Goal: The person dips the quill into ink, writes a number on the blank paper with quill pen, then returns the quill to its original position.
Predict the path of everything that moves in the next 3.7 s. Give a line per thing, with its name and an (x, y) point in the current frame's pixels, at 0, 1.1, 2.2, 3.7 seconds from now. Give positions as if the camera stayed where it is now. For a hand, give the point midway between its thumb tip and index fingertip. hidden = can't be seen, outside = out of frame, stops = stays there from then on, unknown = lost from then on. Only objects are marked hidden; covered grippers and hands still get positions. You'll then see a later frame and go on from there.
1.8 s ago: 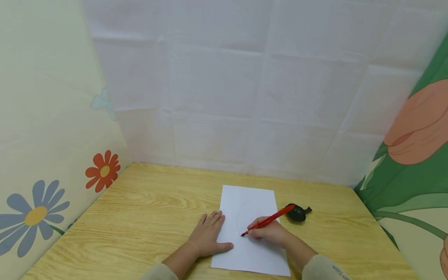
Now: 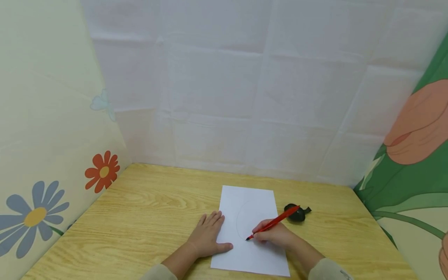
red quill pen: (274, 222) (278, 222) (283, 221) (286, 217)
right hand: (245, 235) (249, 235) (255, 234) (257, 228)

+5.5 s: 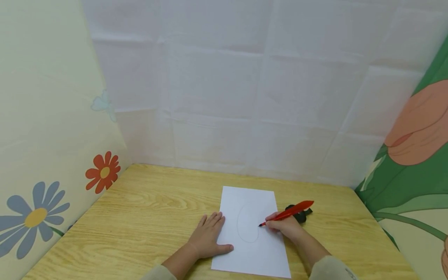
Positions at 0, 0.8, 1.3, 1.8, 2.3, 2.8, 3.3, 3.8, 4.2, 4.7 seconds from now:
red quill pen: (287, 213) (286, 211) (284, 210) (283, 209) (281, 208) (280, 207) (278, 206) (276, 205) stops
right hand: (258, 222) (257, 219) (256, 217) (255, 216) (254, 214) (253, 214) (251, 212) (250, 212) stops

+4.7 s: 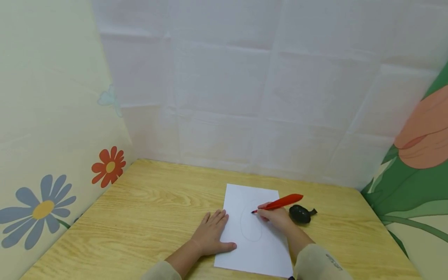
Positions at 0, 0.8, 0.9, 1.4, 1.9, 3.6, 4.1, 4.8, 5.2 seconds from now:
red quill pen: (277, 204) (275, 203) (274, 203) (274, 203) (272, 204) (271, 205) (278, 205) (296, 208) (309, 206)
right hand: (250, 210) (248, 209) (248, 209) (246, 209) (245, 209) (242, 209) (248, 208) (265, 208) (276, 206)

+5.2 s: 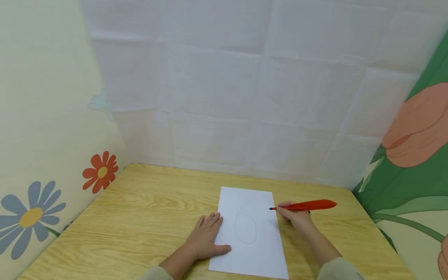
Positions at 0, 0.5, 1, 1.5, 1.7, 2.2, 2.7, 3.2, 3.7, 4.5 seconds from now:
red quill pen: (302, 206) (317, 205) (328, 209) (330, 219) (329, 220) (317, 226) (312, 227) (315, 233) (321, 239) (321, 241)
right hand: (270, 207) (282, 205) (293, 206) (296, 208) (296, 208) (299, 209) (305, 208) (302, 208) (304, 213) (301, 217)

